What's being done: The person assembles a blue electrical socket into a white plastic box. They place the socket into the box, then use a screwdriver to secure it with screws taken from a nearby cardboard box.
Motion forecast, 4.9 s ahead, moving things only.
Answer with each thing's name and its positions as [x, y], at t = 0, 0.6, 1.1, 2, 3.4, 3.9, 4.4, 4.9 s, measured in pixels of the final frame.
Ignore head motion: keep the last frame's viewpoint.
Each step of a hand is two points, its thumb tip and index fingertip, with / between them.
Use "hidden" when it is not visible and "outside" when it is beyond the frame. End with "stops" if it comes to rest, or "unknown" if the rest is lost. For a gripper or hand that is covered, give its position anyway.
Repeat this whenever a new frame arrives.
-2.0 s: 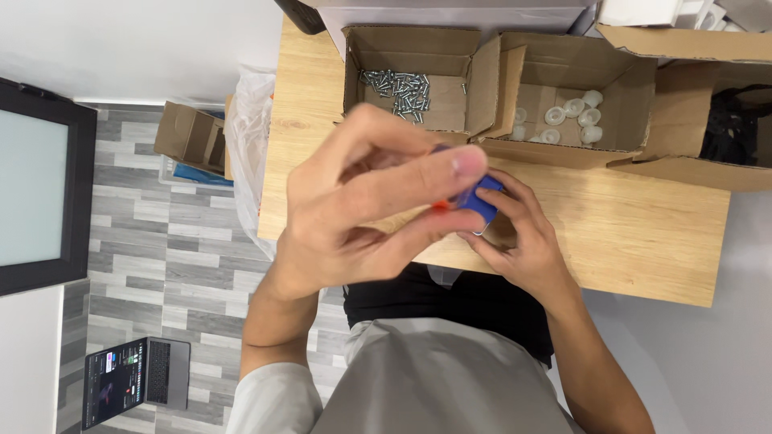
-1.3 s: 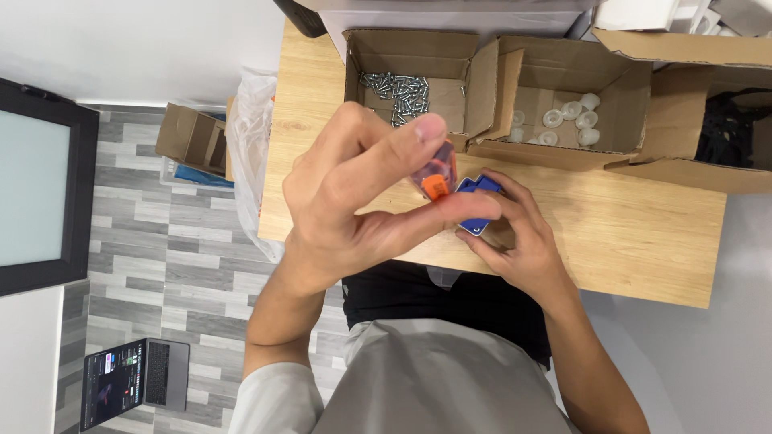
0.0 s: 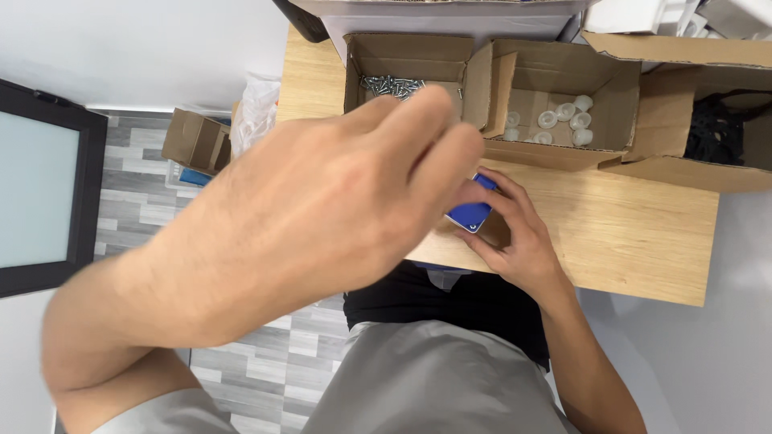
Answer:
left hand: [424, 172]/[423, 175] [448, 199]/[443, 200] [462, 207]/[503, 200] [411, 178]/[458, 178] [399, 176]/[436, 180] [415, 210]/[494, 232] [404, 185]/[452, 200] [418, 211]/[494, 231]
right hand: [458, 233]/[477, 188] [473, 236]/[480, 191] [488, 241]/[484, 180] [467, 230]/[470, 212] [463, 231]/[466, 207] [464, 231]/[471, 193] [467, 231]/[468, 209] [486, 235]/[476, 190]

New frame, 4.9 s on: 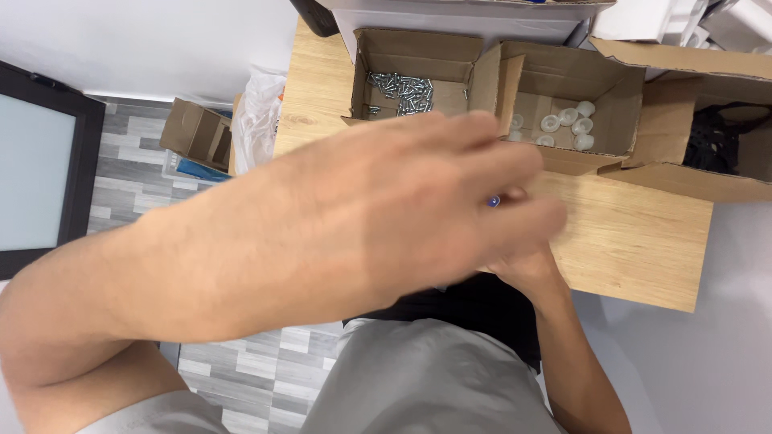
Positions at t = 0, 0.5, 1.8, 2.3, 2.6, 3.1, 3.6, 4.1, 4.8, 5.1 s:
orange-handled screwdriver: hidden hidden [383, 79] [324, 122] [377, 199] [419, 226] [419, 229] [416, 228] [419, 239] [404, 227]
small silver screw: hidden hidden hidden [471, 77] [515, 180] [535, 207] [554, 235] [546, 239] [549, 229] [550, 224]
left hand: [433, 201]/[508, 222] [449, 218]/[504, 253] [365, 84]/[361, 68] [284, 137]/[267, 120] [333, 211]/[322, 198] [370, 229]/[358, 218] [364, 230]/[356, 216] [363, 229]/[354, 213] [376, 242]/[375, 227] [351, 227]/[352, 212]
right hand: [487, 235]/[479, 189] [467, 221]/[467, 193] [459, 227]/[458, 196] [473, 226]/[500, 177] [519, 235]/[551, 199] [547, 233]/[562, 224] [557, 237]/[564, 231] [546, 240]/[553, 237] [549, 244]/[547, 246] [536, 245]/[566, 211]

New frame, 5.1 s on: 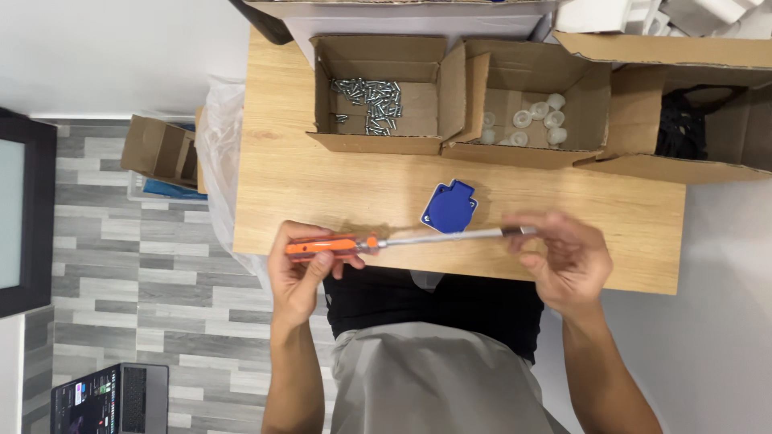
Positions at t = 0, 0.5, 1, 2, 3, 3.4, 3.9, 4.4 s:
orange-handled screwdriver: [381, 244] [231, 239] [312, 207] [443, 210] [443, 184] [466, 184] [413, 152] [438, 210]
blue socket in white box: [450, 207] [448, 216] [447, 219] [453, 229] [445, 221] [457, 234] stops
small silver screw: [426, 218] [430, 235] [430, 241] hidden hidden hidden hidden hidden
small silver screw: [528, 230] [407, 210] [418, 208] hidden [387, 218] hidden hidden hidden
left hand: [325, 250]/[325, 233] [127, 264]/[96, 242] [280, 215]/[200, 167] [449, 228]/[474, 161] [452, 188]/[456, 157] [506, 203]/[487, 129] [409, 171]/[460, 145] [410, 207]/[455, 166]
right hand: [516, 251]/[543, 214] [442, 246]/[458, 204] [444, 248]/[454, 208] [448, 248]/[458, 205] [449, 250]/[462, 205] [447, 248]/[465, 222] [449, 249]/[466, 215] [452, 254]/[474, 226]

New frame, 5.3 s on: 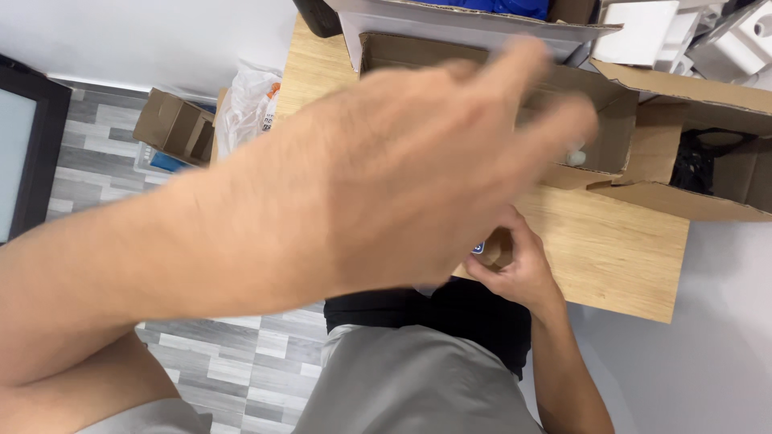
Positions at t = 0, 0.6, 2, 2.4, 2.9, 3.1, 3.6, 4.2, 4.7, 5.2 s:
blue socket in white box: [478, 246] hidden hidden hidden hidden hidden hidden hidden hidden [462, 225]
left hand: [469, 183]/[497, 156] [494, 219]/[491, 257] [426, 177]/[434, 228] [504, 263]/[473, 290] [482, 232]/[499, 228] [427, 186]/[428, 235] [487, 260]/[463, 327] [463, 224]/[447, 279] [459, 253]/[438, 293] [389, 197]/[412, 192]
right hand: [467, 255]/[485, 226] [467, 257]/[483, 245] [467, 259]/[488, 239] [470, 258]/[498, 249] [473, 257]/[510, 260] [472, 255]/[490, 239] [470, 254]/[490, 239] [476, 253]/[489, 237] [478, 257]/[486, 220] [465, 254]/[478, 222]

